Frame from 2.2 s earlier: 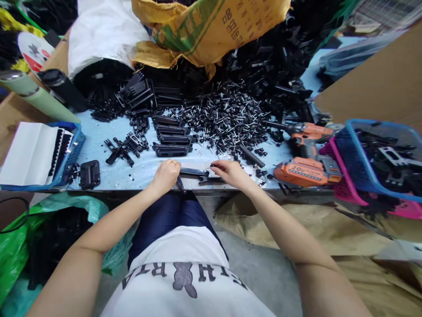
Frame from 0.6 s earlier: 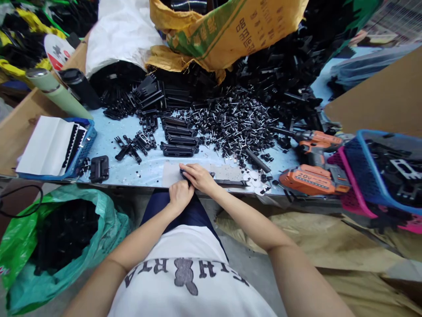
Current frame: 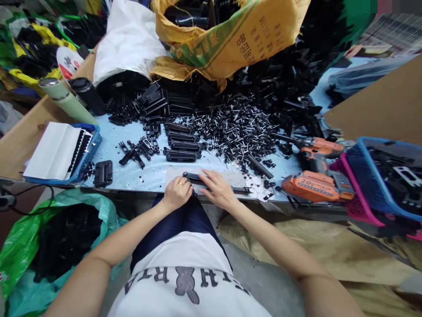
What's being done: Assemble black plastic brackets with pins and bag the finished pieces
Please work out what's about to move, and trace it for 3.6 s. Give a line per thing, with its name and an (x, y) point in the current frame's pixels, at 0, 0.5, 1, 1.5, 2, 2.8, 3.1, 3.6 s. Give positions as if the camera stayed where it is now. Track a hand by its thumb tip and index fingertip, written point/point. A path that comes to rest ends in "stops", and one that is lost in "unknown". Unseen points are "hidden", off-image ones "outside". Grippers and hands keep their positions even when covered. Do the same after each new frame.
black hinged plastic bracket: (198, 180) (211, 186) (221, 246) (184, 160) (177, 159) stops
left hand: (192, 186)/(190, 184) (204, 178)/(195, 179) (190, 246)/(212, 232) (194, 171)/(192, 158) (195, 169)/(188, 153) (190, 155)/(177, 143) stops
right hand: (200, 190)/(198, 174) (218, 187)/(227, 188) (224, 217)/(198, 211) (227, 174)/(228, 169) (227, 178)/(226, 176) (307, 157)/(324, 153) unknown

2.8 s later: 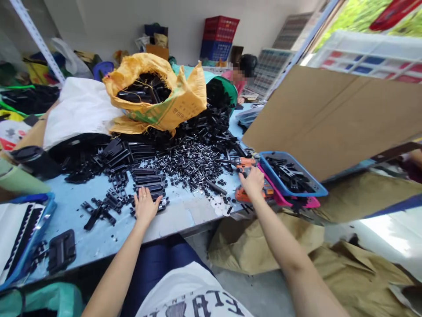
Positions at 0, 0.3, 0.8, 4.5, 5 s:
orange cordless drill: (249, 179) (248, 178) (248, 176) (137, 164) (137, 166)
left hand: (161, 196)/(146, 188) (161, 196)/(147, 188) (161, 196)/(148, 187) (172, 192)/(161, 179) (173, 192)/(163, 180)

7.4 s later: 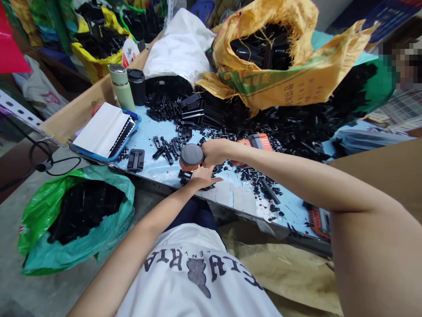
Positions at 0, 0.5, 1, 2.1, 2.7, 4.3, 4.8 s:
orange cordless drill: (208, 155) (222, 159) (262, 139) (261, 154) (256, 155) hidden (334, 202)
left hand: (222, 178)/(215, 161) (219, 177)/(212, 164) (215, 156)/(215, 148) (218, 177)/(211, 164) (217, 180)/(211, 164) (209, 188)/(209, 169) (209, 189)/(208, 172)
right hand: (206, 165)/(206, 160) (215, 172)/(214, 168) (243, 149)/(247, 147) (247, 166)/(249, 166) (245, 168)/(244, 165) unknown

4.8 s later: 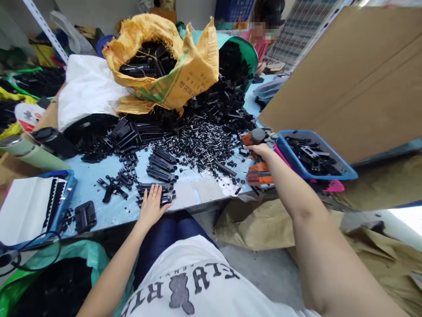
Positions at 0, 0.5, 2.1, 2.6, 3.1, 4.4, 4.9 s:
bunch of folded black brackets: (160, 176) (160, 176) (159, 189) outside (54, 299) hidden hidden
left hand: (169, 204)/(161, 188) (144, 207)/(145, 204) (147, 197)/(145, 195) outside outside (166, 198)/(166, 193) (166, 199)/(165, 193)
right hand: (243, 150)/(248, 150) (249, 149)/(260, 146) (152, 192)/(151, 179) outside (135, 243)/(135, 238) (176, 190)/(174, 192) (171, 136)/(169, 130)

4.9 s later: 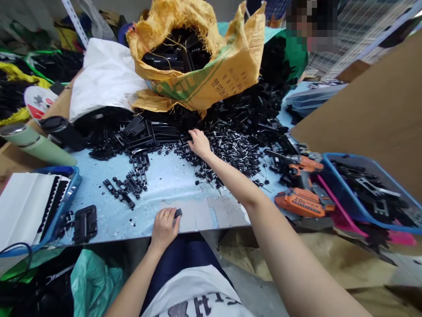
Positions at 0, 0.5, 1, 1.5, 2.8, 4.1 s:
black hinged plastic bracket: (177, 214) (176, 214) (176, 214) (171, 214) (179, 214) (185, 224)
black plastic bracket arm: hidden hidden (194, 148) (196, 208) (188, 217) (212, 224)
left hand: (178, 218)/(178, 210) (177, 219)/(178, 210) (177, 218)/(177, 210) (170, 220)/(171, 208) (174, 222)/(173, 208) (197, 214)/(197, 204)
right hand: (190, 142)/(189, 133) (184, 140)/(182, 142) (205, 153)/(206, 147) (199, 195)/(204, 186) (183, 219)/(177, 204) (211, 232)/(202, 220)

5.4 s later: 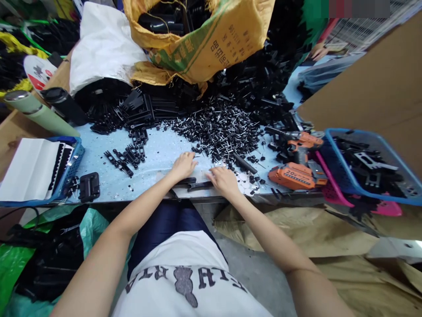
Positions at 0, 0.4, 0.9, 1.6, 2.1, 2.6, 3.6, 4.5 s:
black hinged plastic bracket: (187, 182) (187, 182) (187, 182) (180, 182) (181, 182) (180, 182) (179, 187) (204, 262)
black plastic bracket arm: (203, 186) (203, 186) (203, 186) (198, 187) (205, 184) (206, 184) (193, 187) (218, 264)
left hand: (196, 166)/(196, 159) (170, 165)/(171, 165) (158, 148)/(158, 144) (164, 179)/(166, 179) (167, 182)/(170, 179) (165, 184)/(169, 182) (173, 178)/(165, 187) (173, 250)/(188, 236)
right hand: (205, 176)/(209, 173) (206, 173)/(207, 167) (203, 157)/(199, 152) (196, 171)/(196, 166) (196, 180)/(193, 177) (196, 190)/(192, 178) (187, 184)/(194, 184) (217, 245)/(194, 233)

